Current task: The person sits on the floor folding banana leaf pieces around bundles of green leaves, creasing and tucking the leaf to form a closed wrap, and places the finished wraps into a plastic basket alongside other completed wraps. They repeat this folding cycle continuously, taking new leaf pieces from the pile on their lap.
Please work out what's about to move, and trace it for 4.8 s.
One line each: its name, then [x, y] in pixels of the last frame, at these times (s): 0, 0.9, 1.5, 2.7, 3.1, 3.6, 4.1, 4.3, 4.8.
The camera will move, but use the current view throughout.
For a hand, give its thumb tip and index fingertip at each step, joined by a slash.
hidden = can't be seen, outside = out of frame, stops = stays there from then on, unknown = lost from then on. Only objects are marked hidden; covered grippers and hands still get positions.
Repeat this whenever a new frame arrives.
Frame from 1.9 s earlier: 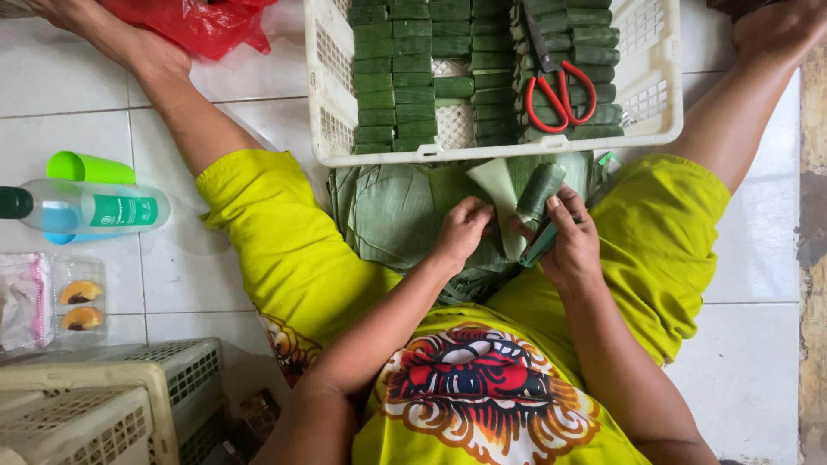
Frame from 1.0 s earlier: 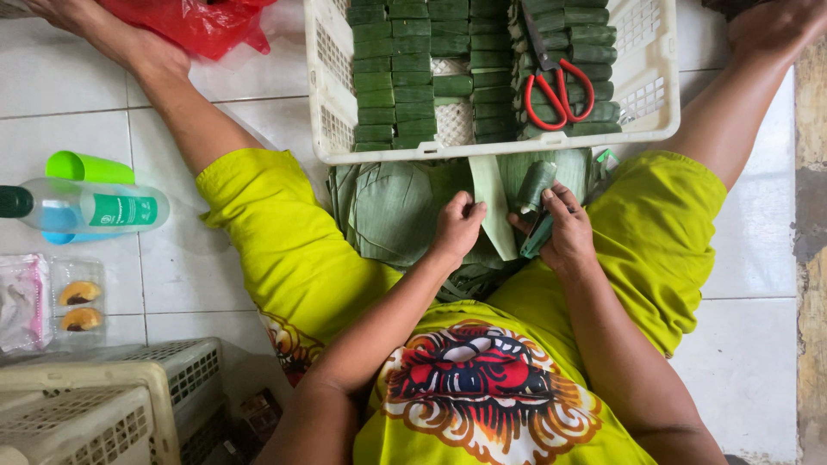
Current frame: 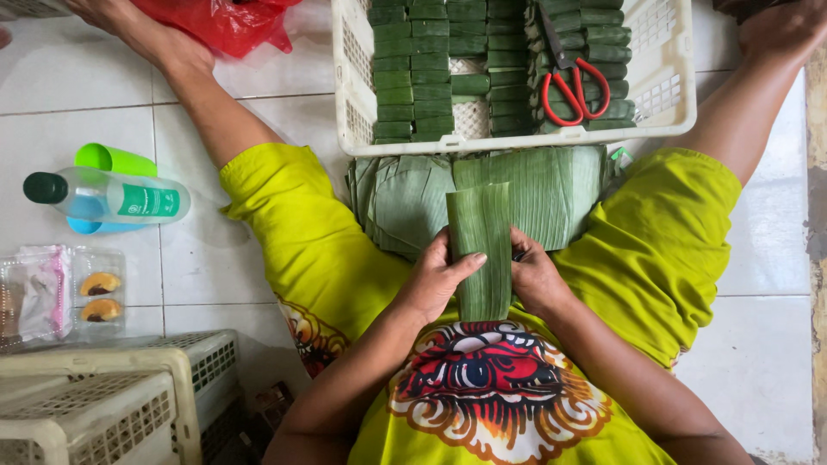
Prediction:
banana leaf wrapper strip: [481, 251] [464, 250] [471, 244] [476, 302] [478, 305] [478, 306] [468, 285] [462, 286] [448, 318]
dark green stapler: [509, 272] [494, 268] [508, 262] [511, 293] hidden hidden hidden [511, 291] [494, 294]
left hand: [481, 257]/[479, 232] [479, 248]/[464, 209] [468, 251]/[471, 228] [458, 255]/[460, 245] [470, 260]/[454, 239] [473, 260]/[469, 256] [456, 236]/[471, 242] [462, 232]/[473, 243] [464, 266]/[459, 270]
right hand: [486, 257]/[482, 245] [467, 279]/[475, 239] [485, 261]/[489, 234] [486, 252]/[481, 244] [484, 263]/[484, 255] [485, 263]/[491, 256] [494, 236]/[497, 239] [498, 252]/[491, 247] [472, 316]/[479, 265]

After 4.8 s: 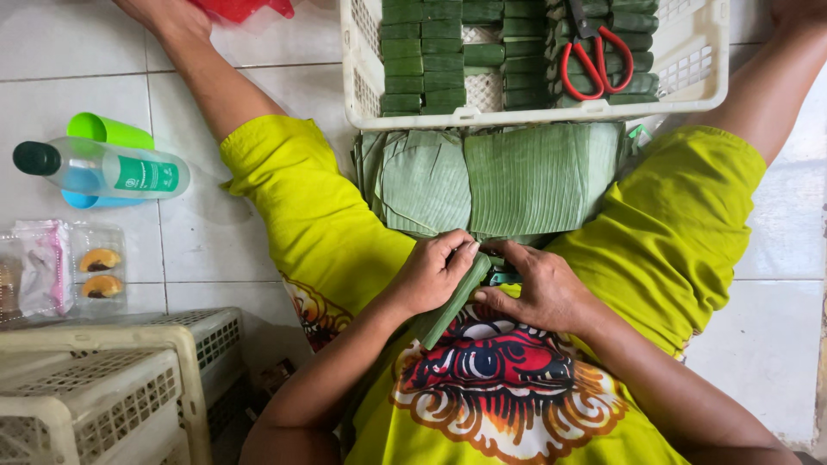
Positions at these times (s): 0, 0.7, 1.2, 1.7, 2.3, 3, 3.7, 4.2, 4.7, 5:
banana leaf wrapper strip: [456, 300] [443, 312] [450, 285] [468, 217] [489, 277] [488, 303] [491, 303] [491, 285] [462, 278] [461, 291]
dark green stapler: [504, 276] [517, 258] [527, 244] [530, 252] [536, 243] [520, 273] [532, 279] [537, 260] [509, 276] [493, 285]
left hand: [474, 247]/[469, 251] [476, 259]/[468, 262] [455, 238]/[469, 243] [481, 239]/[465, 202] [488, 252]/[482, 240] [482, 267]/[486, 261] [497, 284]/[482, 261] [486, 252]/[490, 247] [462, 236]/[464, 246] [470, 252]/[465, 256]
right hand: [481, 298]/[489, 246] [477, 288]/[492, 263] [505, 244]/[507, 210] [509, 255]/[507, 221] [508, 249]/[510, 235] [495, 274]/[494, 254] [503, 276]/[504, 266] [506, 252]/[511, 252] [492, 273]/[484, 254] [477, 303]/[486, 248]

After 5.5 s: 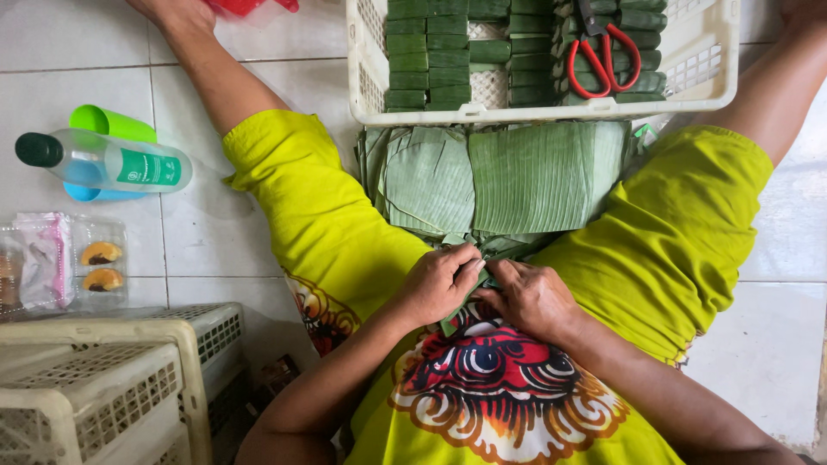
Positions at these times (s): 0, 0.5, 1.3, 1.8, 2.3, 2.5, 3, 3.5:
banana leaf wrapper strip: [460, 301] [441, 264] hidden hidden hidden hidden hidden hidden
dark green stapler: [499, 269] [502, 255] [517, 230] hidden hidden hidden [511, 251] [526, 216]
pale rounded banana leaf piece: [429, 180] [429, 180] [429, 180] [429, 180] [438, 182] [441, 183] [451, 215] [464, 184]
left hand: [478, 263]/[474, 261] [431, 226]/[444, 229] [410, 175]/[396, 151] [414, 170]/[401, 155] [425, 165]/[407, 147] [423, 164]/[413, 155] [421, 201]/[411, 182] [413, 183]/[451, 172]
right hand: [482, 298]/[493, 268] [486, 264]/[493, 239] [506, 231]/[508, 220] [505, 236]/[497, 217] [500, 237]/[492, 223] [503, 239]/[494, 232] [496, 225]/[490, 220] [499, 205]/[512, 201]

